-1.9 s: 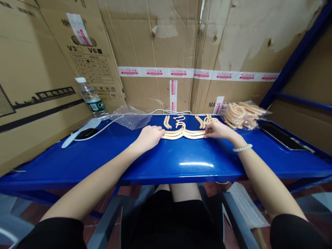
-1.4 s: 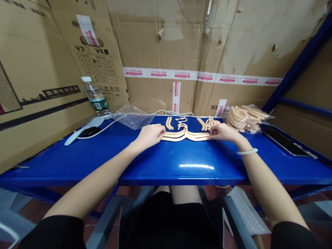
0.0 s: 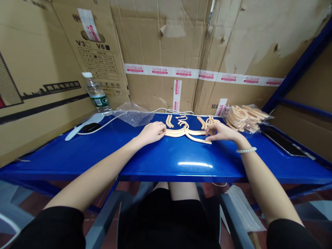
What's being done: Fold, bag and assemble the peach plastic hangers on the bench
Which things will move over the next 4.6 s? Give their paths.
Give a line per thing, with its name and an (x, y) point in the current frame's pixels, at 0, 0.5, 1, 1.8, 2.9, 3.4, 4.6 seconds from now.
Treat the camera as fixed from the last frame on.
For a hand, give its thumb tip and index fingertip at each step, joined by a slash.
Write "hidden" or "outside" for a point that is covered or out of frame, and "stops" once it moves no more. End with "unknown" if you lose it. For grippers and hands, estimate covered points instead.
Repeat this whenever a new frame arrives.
peach plastic hanger: (182, 118) (182, 118) (182, 118) (179, 117) (192, 118) (192, 122) (186, 128)
peach hanger arm: (167, 122) (167, 122) (167, 122) (167, 122) (177, 116) (165, 126) (168, 125)
left hand: (163, 132)/(164, 133) (161, 129)/(163, 131) (161, 123)/(165, 126) (163, 125)/(169, 125) (179, 129)/(178, 122) (180, 130)/(173, 129) (182, 134)/(176, 131)
right hand: (204, 140)/(207, 137) (205, 136)/(208, 134) (196, 123)/(198, 124) (180, 116)/(180, 116) (188, 126)/(192, 124) (185, 130)/(186, 129) (184, 131)/(187, 131)

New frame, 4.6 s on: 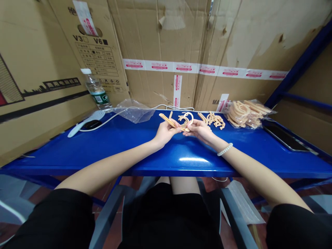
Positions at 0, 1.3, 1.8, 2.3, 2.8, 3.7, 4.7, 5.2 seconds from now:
peach plastic hanger: (187, 123) (184, 124) (184, 123) (184, 123) (184, 128) (184, 129) (186, 126) (187, 127)
peach hanger arm: (201, 117) (203, 118) (202, 118) (187, 110) (197, 113) (191, 117) hidden hidden
left hand: (183, 130)/(177, 127) (185, 131)/(179, 127) (185, 131)/(179, 127) (186, 132)/(179, 125) (185, 132)/(179, 124) (186, 134)/(179, 128) (166, 127)/(163, 124) (167, 132)/(164, 131)
right hand: (184, 127)/(188, 126) (199, 119)/(197, 118) (202, 119)/(200, 120) (194, 116)/(196, 115) (187, 126)/(188, 123) (185, 133)/(186, 129) (204, 129)/(205, 128) (206, 134)/(206, 133)

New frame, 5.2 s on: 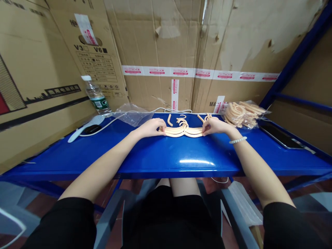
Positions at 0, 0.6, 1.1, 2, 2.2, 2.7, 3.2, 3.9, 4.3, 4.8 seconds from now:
peach plastic hanger: (182, 116) (182, 116) (182, 116) (182, 116) (182, 116) (182, 116) (182, 116) (182, 116) (182, 114) (192, 107)
peach hanger arm: (169, 120) (169, 120) (169, 120) (169, 120) (169, 120) (169, 120) (169, 120) (167, 120) (166, 118) (169, 110)
left hand: (166, 134)/(163, 133) (165, 133)/(163, 130) (162, 127)/(161, 128) (156, 127)/(159, 128) (155, 127)/(159, 128) (155, 126)/(159, 127) (155, 125)/(159, 126) (165, 121)/(169, 122) (168, 122)/(171, 122) (176, 115)/(177, 115)
right hand: (204, 135)/(204, 134) (203, 133)/(204, 131) (209, 126)/(211, 127) (211, 130)/(214, 131) (211, 131)/(214, 131) (210, 132)/(213, 132) (211, 132)/(214, 132) (187, 115)/(182, 114) (184, 116)/(182, 116) (193, 105)/(193, 108)

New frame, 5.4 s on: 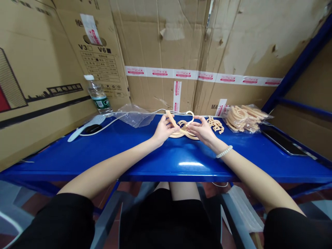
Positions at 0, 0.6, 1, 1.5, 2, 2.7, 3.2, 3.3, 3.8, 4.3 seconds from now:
peach plastic hanger: (189, 120) (191, 122) (189, 123) (188, 123) (185, 126) (177, 125) (177, 125) (177, 125) (184, 132) (184, 132)
peach hanger arm: hidden hidden hidden hidden hidden (203, 121) (198, 112) (199, 108) (198, 116) (195, 117)
left hand: (181, 129)/(173, 119) (179, 126)/(174, 124) (180, 127)/(176, 126) (180, 128)/(175, 124) (186, 131)/(179, 127) (182, 129)/(178, 126) (184, 130)/(179, 126) (184, 131)/(179, 126) (186, 134)/(181, 128) (187, 135)/(182, 129)
right hand: (187, 127)/(193, 118) (185, 126)/(188, 126) (184, 125)/(190, 127) (185, 126)/(189, 127) (185, 125)/(186, 126) (206, 126)/(203, 127) (202, 112)/(202, 112) (199, 113)/(200, 114) (187, 130)/(187, 125) (186, 134)/(185, 130)

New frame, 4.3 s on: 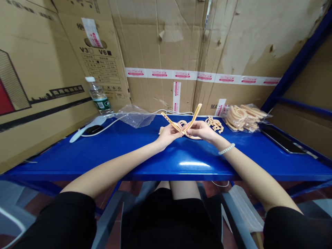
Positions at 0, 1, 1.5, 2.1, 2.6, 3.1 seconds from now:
peach plastic hanger: (183, 131) (183, 131) (183, 129) (181, 119) (186, 129) (185, 128)
left hand: (187, 134)/(181, 129) (187, 134)/(181, 129) (186, 133)/(181, 128) (167, 116)/(165, 115) (168, 136)/(165, 133) (165, 133)/(164, 133)
right hand: (186, 133)/(185, 129) (185, 134)/(184, 130) (182, 132)/(184, 129) (200, 126)/(201, 125) (206, 141)/(207, 137) (206, 136)/(206, 135)

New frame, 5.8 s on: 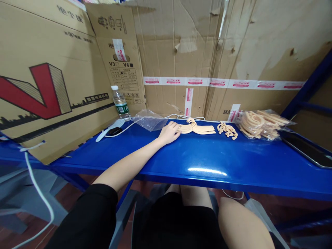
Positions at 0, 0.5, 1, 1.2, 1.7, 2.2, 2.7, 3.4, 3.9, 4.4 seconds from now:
small peach hanger clip: hidden hidden hidden hidden hidden (219, 128) (223, 123) (221, 119) (222, 127) (221, 128)

